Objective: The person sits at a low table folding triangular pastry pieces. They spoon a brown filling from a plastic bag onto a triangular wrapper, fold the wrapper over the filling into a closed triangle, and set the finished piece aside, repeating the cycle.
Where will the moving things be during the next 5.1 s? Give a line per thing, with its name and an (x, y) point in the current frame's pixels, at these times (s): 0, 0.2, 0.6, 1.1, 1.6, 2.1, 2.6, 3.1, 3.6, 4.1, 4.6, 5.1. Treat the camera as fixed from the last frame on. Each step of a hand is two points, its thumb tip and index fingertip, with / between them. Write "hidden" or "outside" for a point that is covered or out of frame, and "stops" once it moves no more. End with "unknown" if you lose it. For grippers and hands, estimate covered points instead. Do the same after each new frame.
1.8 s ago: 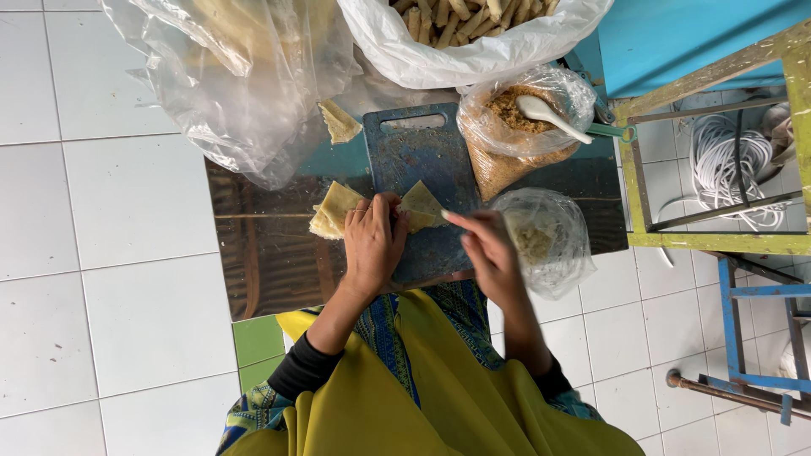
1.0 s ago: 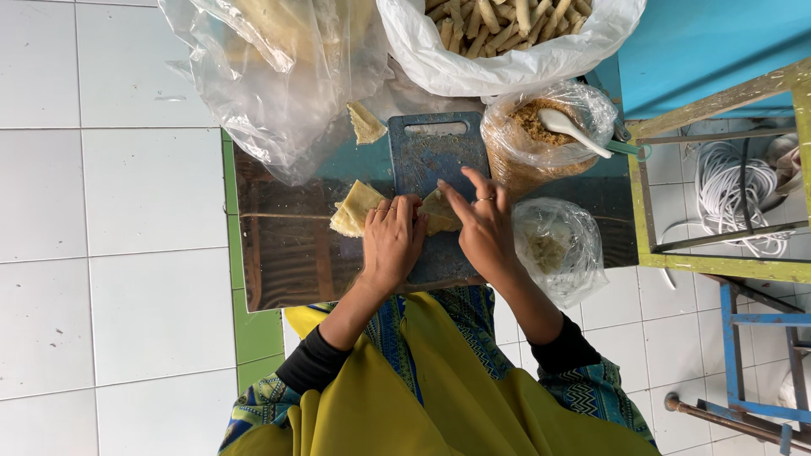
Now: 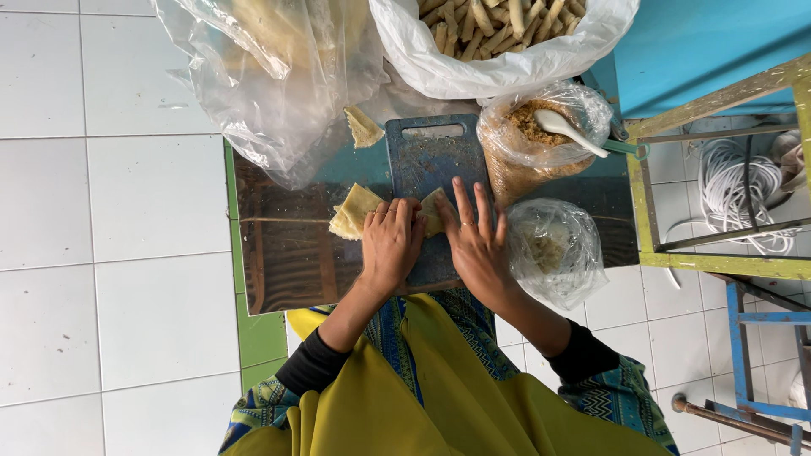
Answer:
white plastic spoon: (568, 129) (568, 129) (564, 128) (560, 124) (565, 122) (553, 126) (557, 126) (563, 122) (471, 197) (451, 215) (464, 208) (562, 129)
left hand: (423, 216)/(415, 208) (422, 217)/(415, 208) (421, 217)/(417, 211) (419, 216)/(412, 198) stops
right hand: (464, 225)/(442, 195) (476, 229)/(452, 206) (569, 151)/(582, 131) (577, 137)/(578, 127) (593, 127)/(590, 125) (575, 129)/(573, 127) (579, 129)/(577, 125) (585, 123)/(583, 120) (499, 209)/(493, 199) (475, 243)/(470, 225) (487, 233)/(488, 222) (478, 205)/(488, 192)

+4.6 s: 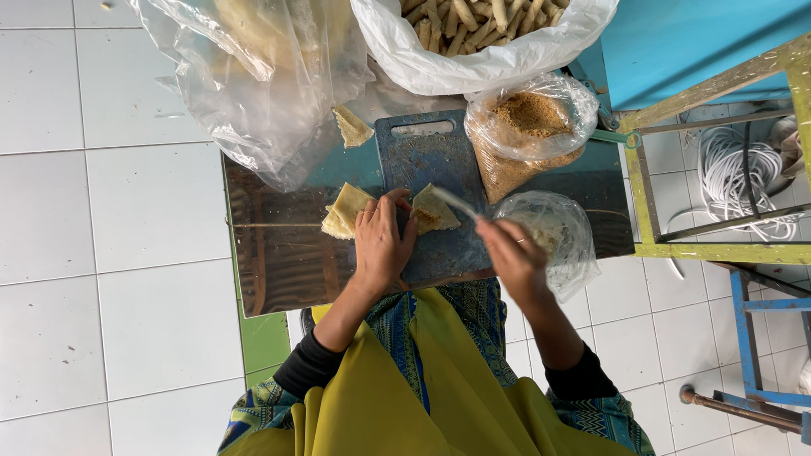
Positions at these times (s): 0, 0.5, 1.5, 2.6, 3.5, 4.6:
white plastic spoon: (459, 204) (555, 122) stops
triangular pastry wrapper: (433, 212) (434, 210) (425, 210) (426, 206) (427, 197) (426, 192)
left hand: (412, 220)/(404, 193) (412, 218)/(405, 196) (403, 225)/(411, 217) (411, 226)/(414, 210) (413, 208)/(413, 203) (414, 192)/(402, 185)
right hand: (482, 229)/(483, 218) (472, 200)/(482, 188) (433, 232)/(440, 204) (426, 227)/(430, 214) (425, 211)/(429, 202) (429, 200)/(430, 192)

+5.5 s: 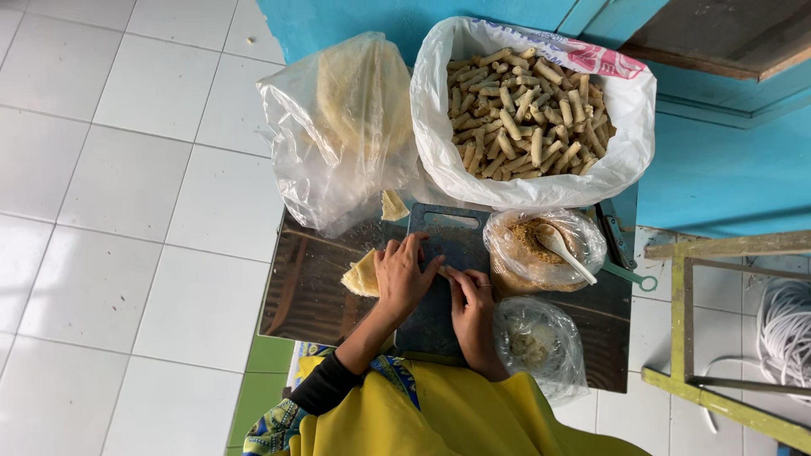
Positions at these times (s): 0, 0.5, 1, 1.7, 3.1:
triangular pastry wrapper: (446, 271) (473, 250) hidden hidden hidden
triangular pastry wrapper: hidden (386, 271) (386, 271) (402, 257) (436, 286)
left hand: (439, 259)/(426, 238) (377, 270)/(358, 243) (386, 276)/(373, 252) (383, 268)/(370, 247) (516, 369)/(523, 329)
right hand: (449, 281)/(449, 268) (485, 255)/(489, 242) (419, 251)/(421, 245) (418, 234)/(409, 234) (538, 358)/(533, 324)

